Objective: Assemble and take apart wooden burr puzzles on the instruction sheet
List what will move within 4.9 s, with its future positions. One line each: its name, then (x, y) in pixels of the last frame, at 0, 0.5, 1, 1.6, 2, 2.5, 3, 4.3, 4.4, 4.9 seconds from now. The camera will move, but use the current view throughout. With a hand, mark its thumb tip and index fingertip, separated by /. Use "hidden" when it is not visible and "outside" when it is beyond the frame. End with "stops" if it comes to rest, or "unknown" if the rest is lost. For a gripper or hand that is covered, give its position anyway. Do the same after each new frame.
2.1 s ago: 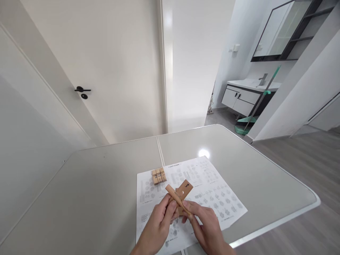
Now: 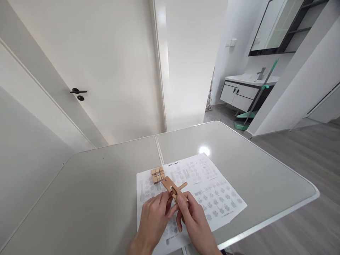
brown wooden cross puzzle: (175, 191) (175, 191) (176, 193) (176, 194) (176, 195) (177, 194) (188, 181) (199, 156) (200, 156) (202, 160)
pale notched wooden piece: (154, 176) (154, 176) (154, 176) (154, 176) (154, 176) (154, 176) (154, 176) (160, 188) (162, 190) (164, 194)
pale notched wooden piece: (158, 175) (158, 175) (158, 175) (158, 175) (158, 175) (158, 175) (158, 175) (164, 188) (166, 189) (168, 193)
pale notched wooden piece: (162, 174) (162, 174) (162, 174) (162, 174) (162, 174) (162, 174) (162, 174) (169, 186) (170, 188) (172, 191)
left hand: (169, 200)/(171, 199) (166, 203)/(172, 200) (169, 203)/(173, 202) (170, 203)/(175, 202) (171, 206)/(176, 201) (171, 207)/(175, 202) (169, 197)/(167, 188) (172, 195)/(167, 181) (174, 197)/(169, 183) (176, 201)/(170, 186)
right hand: (179, 196)/(176, 208) (180, 197)/(176, 208) (179, 196)/(179, 209) (179, 198)/(176, 209) (179, 198)/(177, 209) (182, 197)/(179, 206) (196, 183)/(193, 192) (202, 152)/(205, 164) (203, 153)/(207, 166) (198, 181)/(204, 191)

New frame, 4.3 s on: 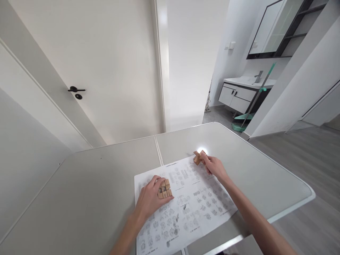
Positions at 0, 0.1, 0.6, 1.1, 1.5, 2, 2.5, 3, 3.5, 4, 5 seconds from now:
pale notched wooden piece: (160, 190) (161, 192) (163, 195) (164, 194) (163, 195) (160, 188) (159, 190) (159, 192) (161, 189) (167, 190) (179, 192)
pale notched wooden piece: (168, 188) (170, 190) (172, 193) (172, 193) (172, 193) (173, 191) (167, 193) (166, 191) (175, 195) (176, 194) (179, 190)
left hand: (171, 197)/(167, 183) (173, 199)/(168, 184) (175, 202)/(170, 187) (177, 202)/(170, 186) (169, 208)/(165, 187) (165, 198)/(160, 178) (165, 200)/(163, 180) (161, 200)/(162, 179) (165, 199)/(161, 179) (182, 216)/(179, 179) (184, 206)/(177, 184)
right hand: (202, 153)/(204, 166) (203, 155)/(206, 167) (198, 182)/(203, 193) (195, 186)/(201, 195) (179, 204)/(174, 186) (174, 201)/(174, 185) (176, 202)/(164, 185) (175, 199)/(164, 181) (178, 204)/(174, 186) (185, 191)/(176, 189) (188, 192)/(182, 187)

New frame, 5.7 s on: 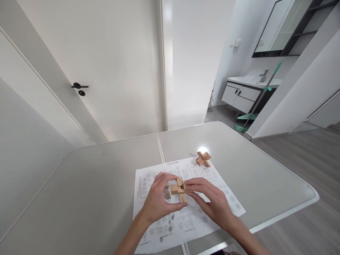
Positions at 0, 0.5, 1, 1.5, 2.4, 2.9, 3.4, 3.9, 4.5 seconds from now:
pale notched wooden piece: (182, 191) (176, 186) (177, 189) (180, 196) (184, 189) (180, 188) (181, 188) (182, 190) (181, 193)
pale notched wooden piece: (167, 191) (167, 191) (167, 190) (177, 188) (179, 185) (182, 191) (184, 195) (186, 198) (185, 200)
pale notched wooden piece: (178, 189) (187, 191) (186, 189) (191, 182) stops
left hand: (187, 205)/(180, 182) (181, 199)/(176, 180) (174, 202)/(169, 181) (183, 199)/(181, 178) (185, 198)/(181, 178) (186, 200)/(183, 180) (186, 205)/(184, 183) (189, 208)/(188, 184) (188, 212)/(187, 187)
right hand: (193, 193)/(186, 190) (195, 194)/(191, 187) (197, 190)/(193, 188) (187, 194)/(184, 190) (189, 193)/(183, 188) (186, 188)/(187, 193) (186, 188)/(192, 196) (189, 186)/(197, 197) (188, 188)/(196, 198)

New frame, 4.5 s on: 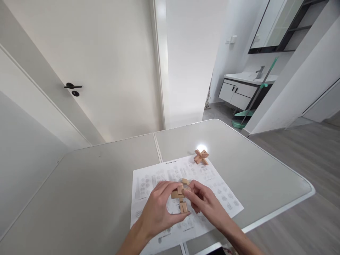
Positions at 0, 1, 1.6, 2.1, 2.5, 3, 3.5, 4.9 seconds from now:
pale notched wooden piece: (178, 193) (178, 193) (168, 184) (166, 185) (166, 186) (173, 192) (172, 193) (206, 170)
pale notched wooden piece: (182, 201) (182, 201) (170, 191) (168, 190) (168, 192) (173, 197) (174, 198) (207, 171)
pale notched wooden piece: (186, 182) (186, 182) (188, 182) (172, 188) (172, 189) (174, 193) (174, 193) (208, 169)
left hand: (186, 213)/(185, 188) (184, 207)/(182, 186) (174, 196)/(168, 179) (173, 195)/(166, 179) (174, 197)/(166, 181) (178, 204)/(174, 185) (181, 210)/(175, 186) (169, 191)/(170, 185)
right hand: (185, 189)/(194, 199) (184, 188)/(189, 199) (194, 187)/(192, 183) (179, 188)/(175, 188) (178, 187)/(172, 185) (177, 192)/(173, 191) (179, 192)/(182, 200) (209, 169)/(207, 176)

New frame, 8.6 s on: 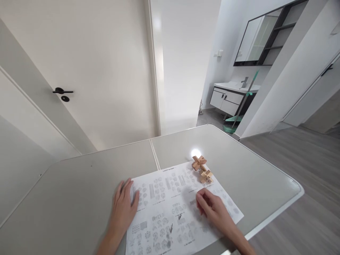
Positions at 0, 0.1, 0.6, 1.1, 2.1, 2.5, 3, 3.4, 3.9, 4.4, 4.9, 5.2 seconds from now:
brown wooden cross puzzle: (199, 163) (199, 163) (197, 162) (162, 179) (159, 187) (159, 188) (160, 190) (160, 188) (163, 180) stops
left hand: (136, 192)/(134, 182) (136, 192)/(134, 183) (136, 192)/(134, 182) (167, 195)/(156, 169) (168, 202)/(158, 176) (168, 201)/(159, 176) (168, 204)/(159, 177) (167, 202)/(159, 176) (161, 189)/(163, 186) (157, 186)/(161, 188) stops
right hand: (197, 194)/(200, 204) (204, 181)/(205, 189) (200, 158)/(202, 159) (170, 172)/(171, 175) (167, 181)/(169, 182) (168, 182)/(168, 182) (167, 184)/(166, 185) (167, 183)/(166, 184) (171, 176)/(171, 179) (168, 181)/(173, 187) stops

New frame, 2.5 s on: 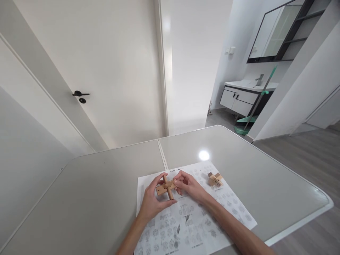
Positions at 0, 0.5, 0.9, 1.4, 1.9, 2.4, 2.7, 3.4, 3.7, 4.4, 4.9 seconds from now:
brown wooden cross puzzle: (167, 186) (168, 188) (169, 187) (171, 179) stops
left hand: (176, 200)/(167, 174) (175, 203)/(168, 176) (175, 201)/(167, 175) (170, 188)/(171, 185) (166, 185)/(169, 186) (165, 184)/(167, 184) (164, 183)/(167, 185) (166, 184)/(168, 187) (164, 183)/(168, 185) stops
right hand: (176, 181)/(177, 182) (175, 183)/(174, 184) (175, 182)/(174, 183) (179, 176)/(179, 178) (177, 180)/(181, 186) (177, 179)/(178, 185) (177, 179)/(179, 186) (177, 180)/(179, 186) (176, 181)/(180, 189) (172, 185)/(174, 190) (173, 184)/(177, 191)

